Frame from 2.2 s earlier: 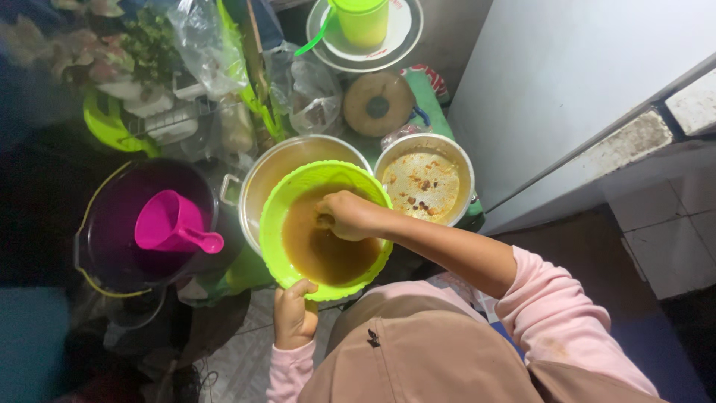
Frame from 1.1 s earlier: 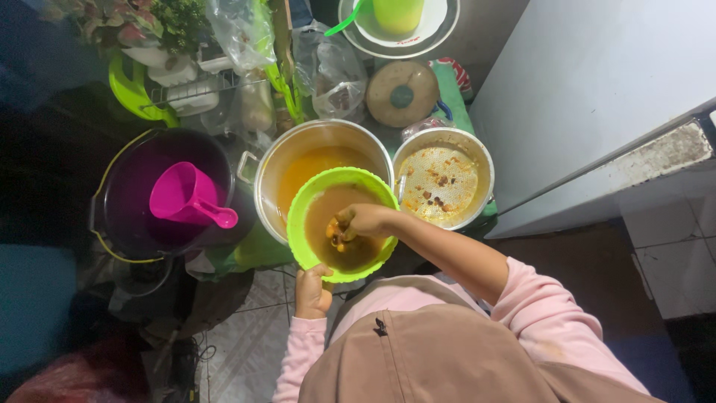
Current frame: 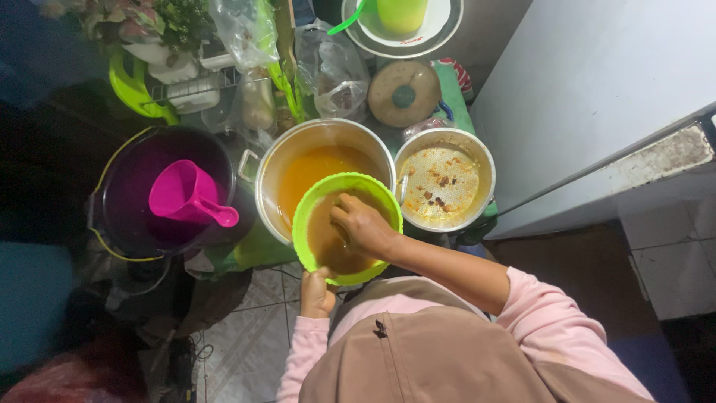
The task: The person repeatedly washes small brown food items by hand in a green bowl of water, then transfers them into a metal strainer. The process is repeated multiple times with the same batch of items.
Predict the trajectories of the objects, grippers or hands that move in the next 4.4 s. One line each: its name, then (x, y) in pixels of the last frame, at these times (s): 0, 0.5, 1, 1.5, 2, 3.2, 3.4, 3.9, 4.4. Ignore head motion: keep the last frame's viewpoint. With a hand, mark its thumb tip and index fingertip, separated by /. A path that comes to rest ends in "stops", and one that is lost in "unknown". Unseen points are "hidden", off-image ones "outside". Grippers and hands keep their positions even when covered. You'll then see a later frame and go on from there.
right hand: (344, 232)/(339, 223) (365, 187)/(359, 188) (417, 152)/(418, 146) (351, 204)/(344, 197) (347, 219)/(335, 213) (328, 235)/(322, 241) (333, 218)/(324, 230) (328, 225)/(326, 226) (337, 234)/(332, 233)

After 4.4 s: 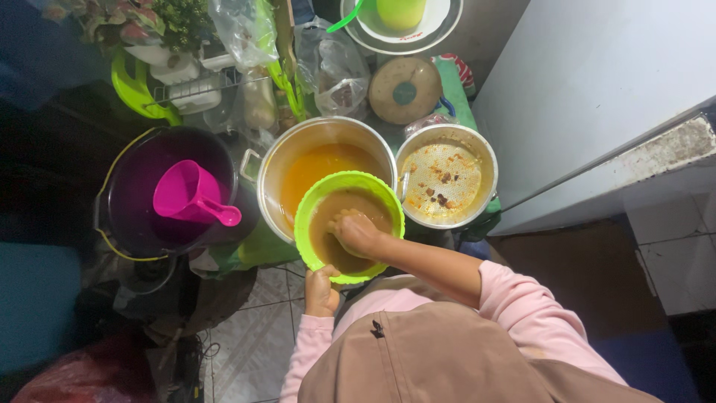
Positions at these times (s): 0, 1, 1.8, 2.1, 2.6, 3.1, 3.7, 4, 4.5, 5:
right hand: (337, 232)/(332, 230) (350, 215)/(345, 210) (416, 152)/(417, 149) (351, 214)/(342, 196) (353, 249)/(338, 235) (359, 259)/(343, 255) (340, 230)/(324, 232) (337, 238)/(326, 229) (337, 235)/(325, 227) (339, 240)/(333, 237)

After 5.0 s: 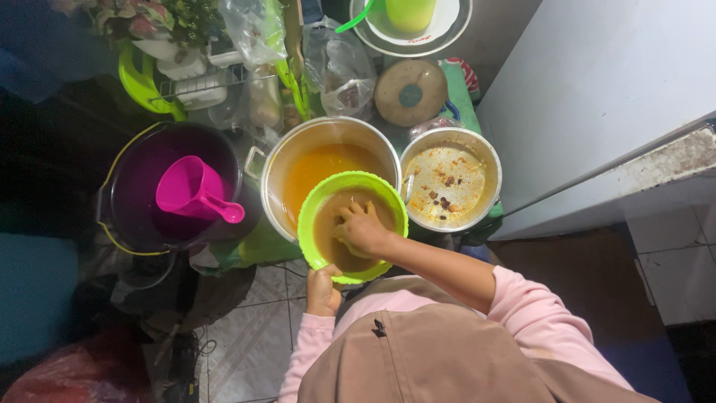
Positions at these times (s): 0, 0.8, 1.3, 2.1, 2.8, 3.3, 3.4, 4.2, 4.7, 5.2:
right hand: (342, 239)/(336, 236) (353, 210)/(350, 212) (388, 179)/(379, 174) (401, 167)/(391, 159) (359, 205)/(357, 203) (344, 207)/(341, 205) (342, 213)/(340, 201) (351, 260)/(341, 256) (340, 237)/(325, 234) (329, 224)/(330, 228)

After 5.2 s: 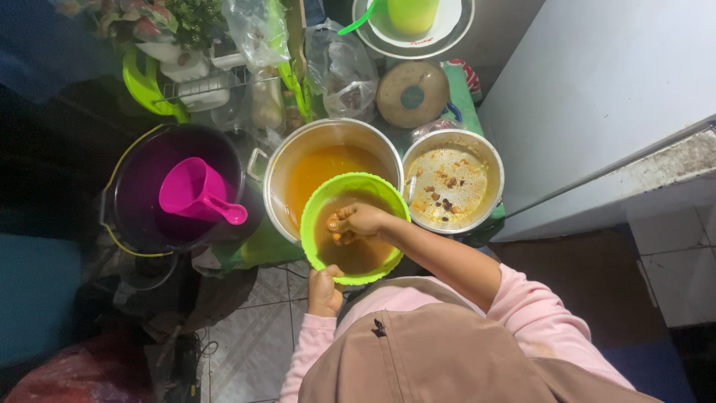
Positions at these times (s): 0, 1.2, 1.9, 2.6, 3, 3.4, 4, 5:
right hand: (330, 225)/(331, 229) (348, 255)/(331, 231) (334, 238)/(324, 232) (340, 235)/(340, 234) (349, 231)/(346, 232) (343, 232)/(331, 225) (353, 194)/(350, 188) (349, 238)/(333, 213)

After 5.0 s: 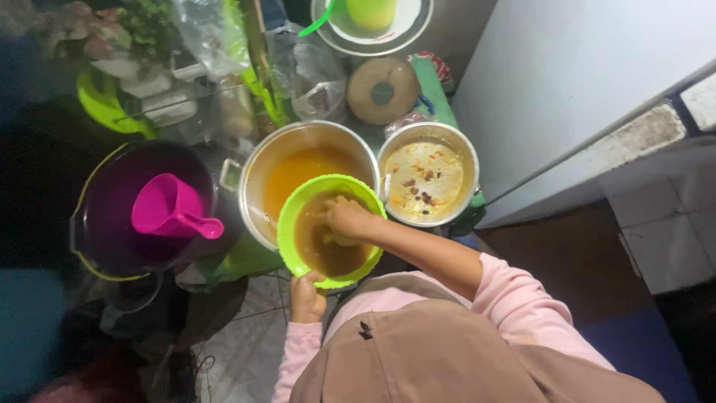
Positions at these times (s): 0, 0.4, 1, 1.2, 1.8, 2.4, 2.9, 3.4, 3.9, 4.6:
left hand: (321, 276)/(314, 254) (320, 274)/(314, 254) (321, 275)/(312, 252) (320, 275)/(308, 250) (290, 227)/(284, 221) (298, 211)/(297, 197) stops
right hand: (329, 242)/(311, 218) (347, 250)/(323, 237) (322, 248)/(315, 248) (318, 236)/(313, 238) (329, 261)/(326, 252) (332, 236)/(321, 240) (332, 228)/(315, 218) (339, 254)/(318, 238) (338, 248)/(337, 244) (330, 240)/(330, 239)

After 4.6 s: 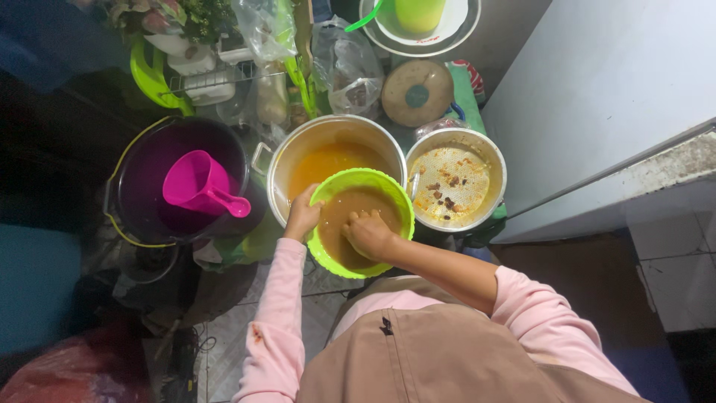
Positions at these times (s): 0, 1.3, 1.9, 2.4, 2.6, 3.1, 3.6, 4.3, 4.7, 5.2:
lime green plastic bowl: (360, 223) (360, 222) (363, 214) (367, 187) (368, 183) (408, 172) (467, 156) (481, 166) (473, 177) (473, 176)
left hand: (324, 201)/(325, 187) (325, 198)/(324, 184) (326, 202)/(323, 189) (324, 184)/(315, 168) (323, 181)/(316, 165) (360, 166)/(357, 150) (424, 141)/(420, 133) (435, 143)/(431, 130) (434, 153)/(439, 140) (435, 157)/(439, 147)
right hand: (353, 234)/(352, 233) (424, 164)/(425, 159) (394, 183)/(372, 178) (397, 179)/(389, 176) (404, 163)/(399, 135) (448, 144)/(448, 129) (512, 146)/(512, 135) (519, 168)/(522, 159) (511, 179)/(517, 170) (508, 177)/(511, 172)

